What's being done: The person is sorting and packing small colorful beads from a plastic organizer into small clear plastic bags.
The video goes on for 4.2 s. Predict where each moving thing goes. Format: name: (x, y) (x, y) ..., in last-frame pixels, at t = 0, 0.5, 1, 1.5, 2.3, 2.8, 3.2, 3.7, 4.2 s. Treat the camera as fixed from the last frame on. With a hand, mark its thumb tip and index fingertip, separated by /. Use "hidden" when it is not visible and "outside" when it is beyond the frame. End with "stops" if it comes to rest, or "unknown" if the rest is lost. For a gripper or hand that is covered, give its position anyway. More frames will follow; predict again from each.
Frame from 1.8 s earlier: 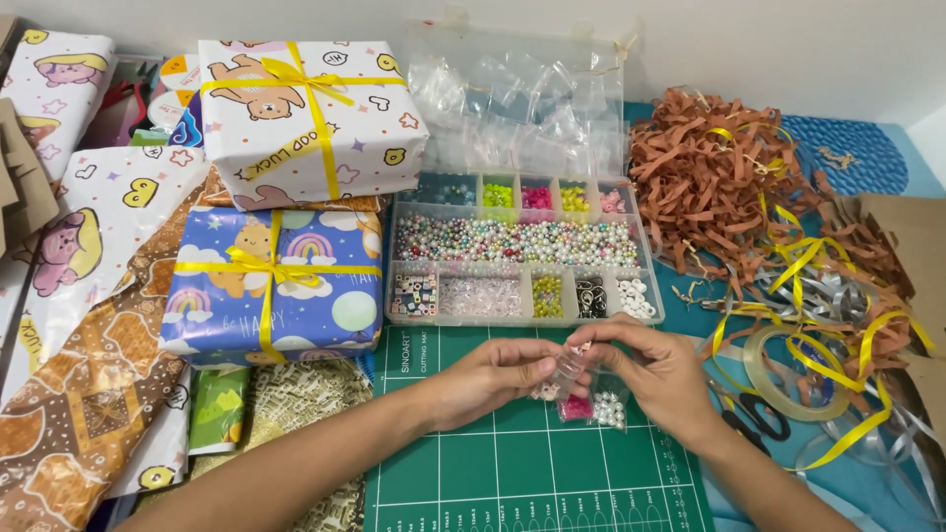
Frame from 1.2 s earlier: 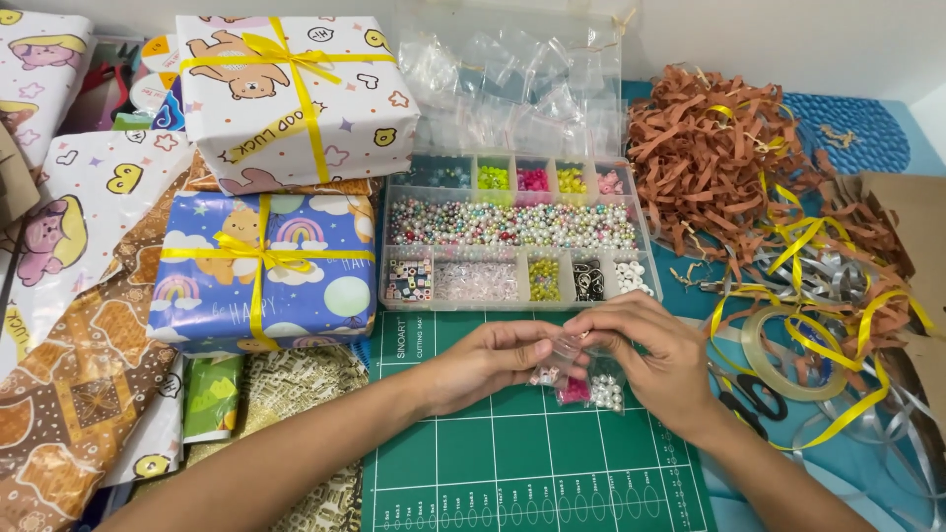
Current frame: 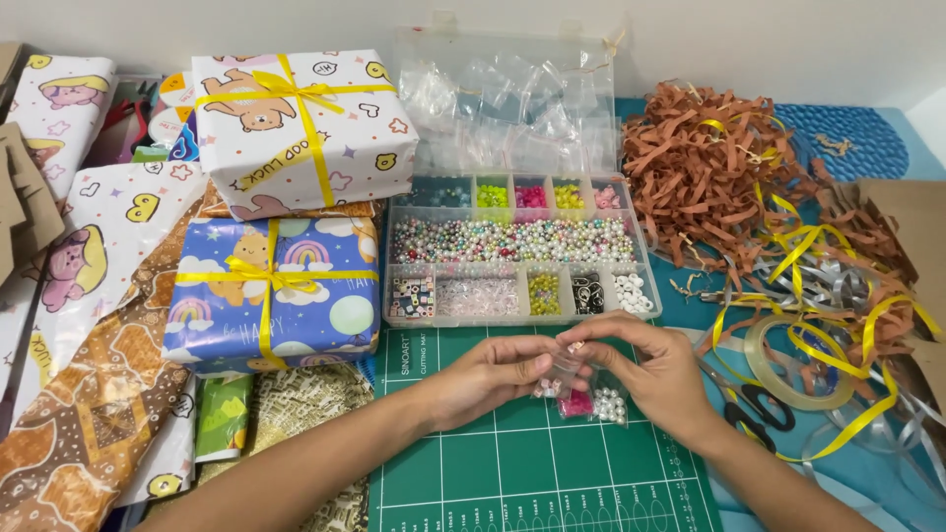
small clear bag of letter beads: (559, 375) (559, 376) (559, 376) (559, 377) (560, 377) (558, 377) (557, 375) (557, 388) (559, 405)
left hand: (550, 358)/(577, 361) (550, 367)/(586, 351) (550, 366)/(584, 354) (550, 368)/(585, 356) (549, 368)/(584, 352) (547, 367)/(581, 355) (544, 363)/(582, 356) (551, 377)/(596, 372) (555, 395)/(603, 401)
right hand: (577, 347)/(565, 334) (575, 352)/(562, 339) (574, 353)/(560, 337) (573, 353)/(558, 339) (578, 349)/(557, 341) (571, 359)/(551, 341) (575, 359)/(550, 339) (440, 290)/(421, 283) (407, 301)/(429, 305)

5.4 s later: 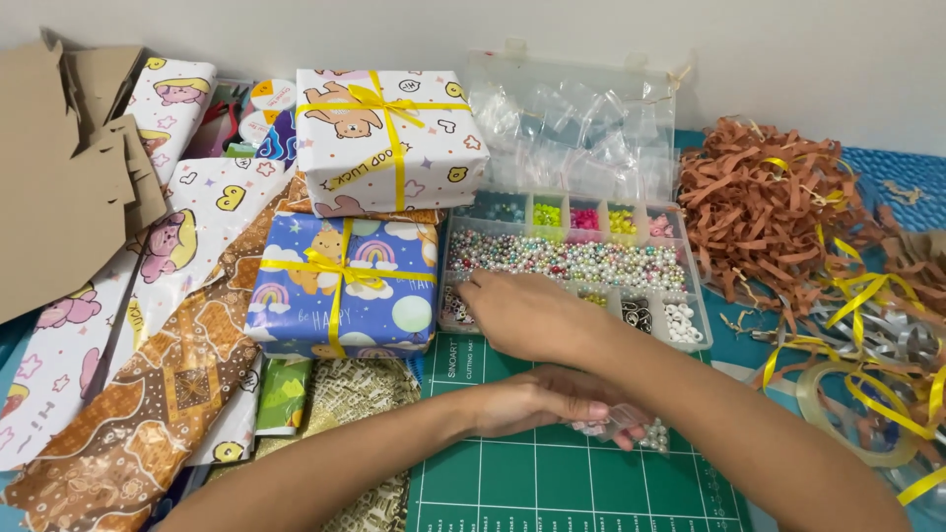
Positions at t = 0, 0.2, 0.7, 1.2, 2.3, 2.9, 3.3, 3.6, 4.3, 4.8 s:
right hand: (497, 314)/(480, 307) (470, 310)/(479, 308) (465, 300)/(480, 309) (470, 305)/(459, 294) (466, 315)/(461, 305) (463, 319)/(460, 315) (467, 316)/(476, 311) (480, 309)/(473, 315) (481, 304)/(481, 316) (458, 310)/(466, 301)

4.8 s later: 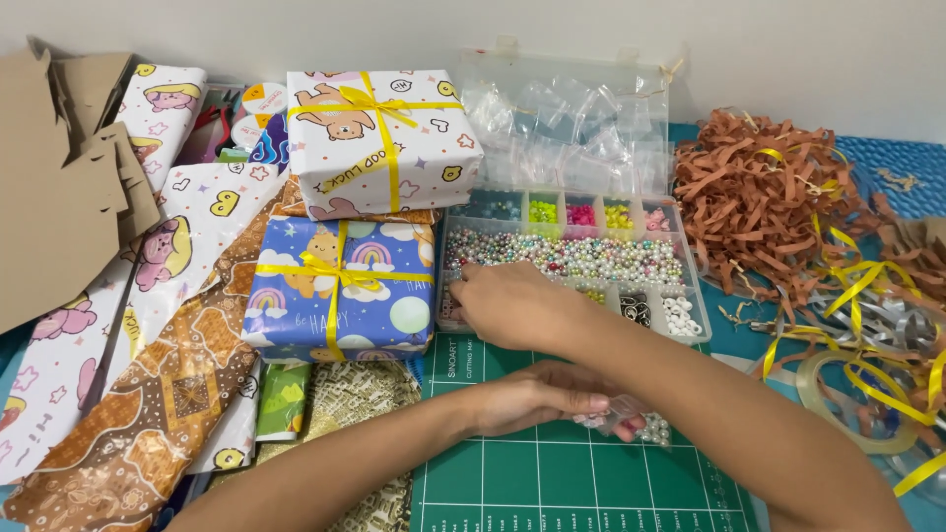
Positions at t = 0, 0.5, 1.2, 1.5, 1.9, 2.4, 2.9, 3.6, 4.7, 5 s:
small clear bag of letter beads: (608, 414) (607, 413) (604, 417) (604, 418) (605, 418) (606, 416) (605, 417) (605, 416) (604, 395) (604, 395)
small white cube letter bead: hidden hidden hidden hidden hidden hidden hidden hidden (624, 345) (644, 376)
left hand: (602, 406)/(640, 404) (602, 406)/(644, 399) (603, 408)/(639, 397) (602, 410)/(637, 406) (605, 407)/(645, 410) (604, 407)/(645, 409) (605, 407)/(645, 407) (605, 406)/(647, 407) (600, 376)/(632, 382) (600, 377)/(629, 382)
right hand: (457, 311)/(465, 301) (467, 319)/(469, 304) (485, 308)/(466, 296) (472, 304)/(471, 307) (462, 309)/(466, 318) (459, 314)/(467, 316) (455, 323)/(469, 325) (472, 341)/(463, 330) (621, 350)/(614, 343) (643, 373)/(634, 367)

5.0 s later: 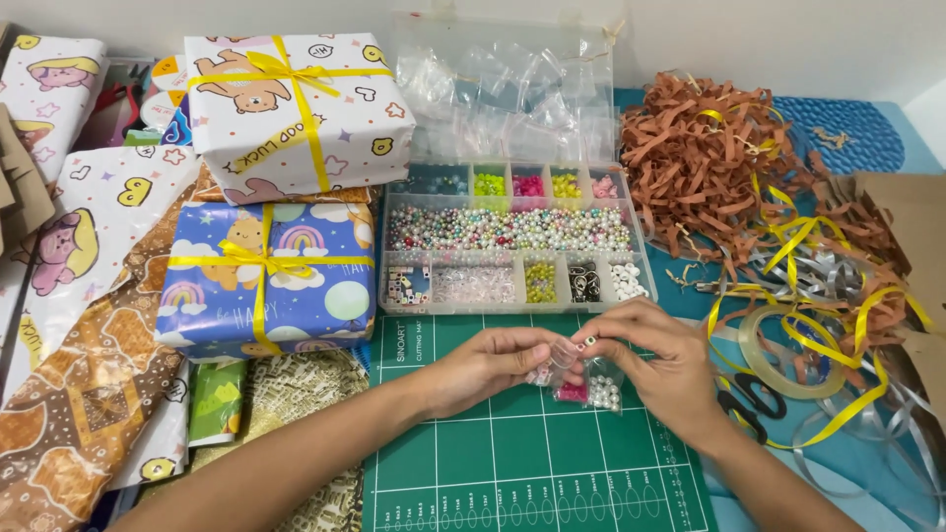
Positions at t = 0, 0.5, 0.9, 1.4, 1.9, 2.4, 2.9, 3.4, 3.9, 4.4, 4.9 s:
small clear bag of letter beads: (553, 364) (553, 367) (553, 368) (551, 366) (549, 367) (547, 362) (564, 344) stops
left hand: (548, 346)/(578, 348) (548, 357)/(580, 343) (549, 358)/(583, 355) (547, 357)/(580, 352) (545, 354)/(580, 341) (547, 352)/(585, 344) (564, 384)/(581, 329) (560, 360)/(582, 360) (564, 379)/(573, 349) (558, 368)/(564, 339) (557, 366)/(561, 340)
right hand: (588, 338)/(580, 334) (578, 354)/(570, 339) (576, 349)/(566, 335) (576, 352)/(564, 330) (575, 357)/(559, 332) (589, 346)/(560, 321) (590, 341)/(588, 328) (599, 337)/(589, 319) (592, 341)/(575, 334) (590, 345)/(593, 328) (586, 356)/(580, 326)

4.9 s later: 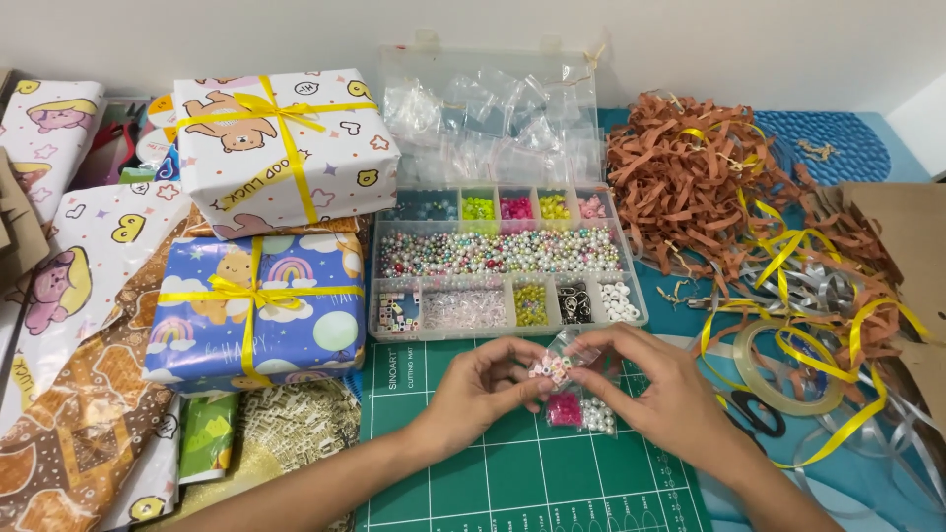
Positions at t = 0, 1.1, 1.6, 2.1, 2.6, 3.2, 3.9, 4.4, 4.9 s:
small clear bag of letter beads: (559, 362) (562, 380) (564, 375) (555, 381) (550, 374) (557, 363) (561, 375) (556, 374) (566, 370)
left hand: (547, 390)/(551, 363) (557, 408)/(576, 382) (557, 401)/(555, 394) (563, 413)/(557, 399) (556, 400)/(567, 393) (553, 391)/(555, 380) (548, 383)/(562, 388) (556, 401)/(558, 392) (549, 386)/(548, 381)
right hand: (575, 379)/(568, 349) (576, 375)/(566, 366) (569, 389)/(575, 372) (565, 388)/(565, 374) (575, 385)/(558, 373) (583, 366)/(569, 356) (572, 368)/(567, 356) (575, 370)/(569, 359) (581, 359)/(575, 351)

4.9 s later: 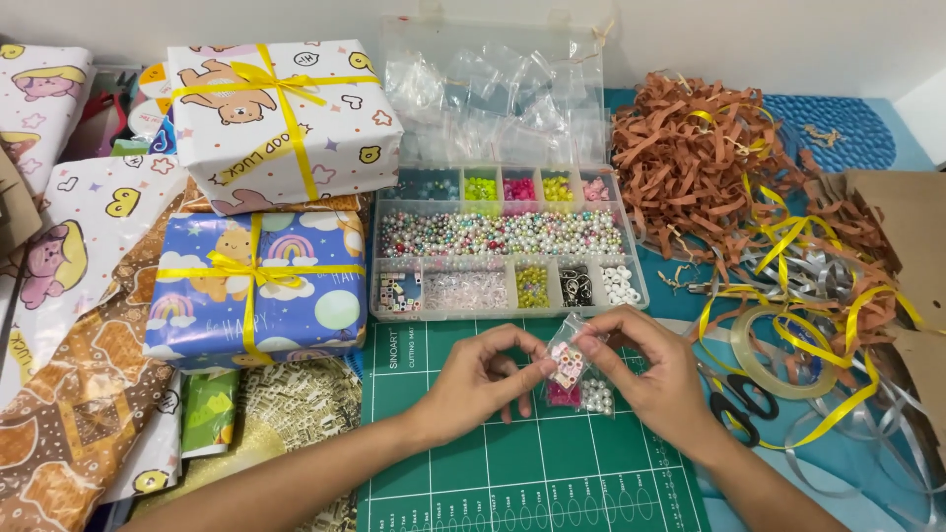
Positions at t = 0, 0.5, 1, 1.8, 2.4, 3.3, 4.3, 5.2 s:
small clear bag of letter beads: (568, 356) (556, 352) (573, 349) (564, 371) (572, 350) (585, 383) (580, 378) hidden
small empty clear plastic bag: hidden hidden hidden hidden hidden hidden (492, 115) (547, 368)
left hand: (551, 371)/(550, 366) (557, 380)/(551, 365) (554, 379)/(557, 365) (564, 414)/(563, 378) (562, 385)/(560, 349) (549, 367)/(549, 327) (535, 361)/(554, 344) (552, 366)/(553, 354)
right hand: (583, 346)/(577, 338) (577, 351)/(571, 336) (596, 341)/(590, 333) (579, 365)/(578, 348) (591, 344)/(603, 330) (579, 360)/(579, 333) (471, 140)/(481, 85) (557, 395)/(551, 345)

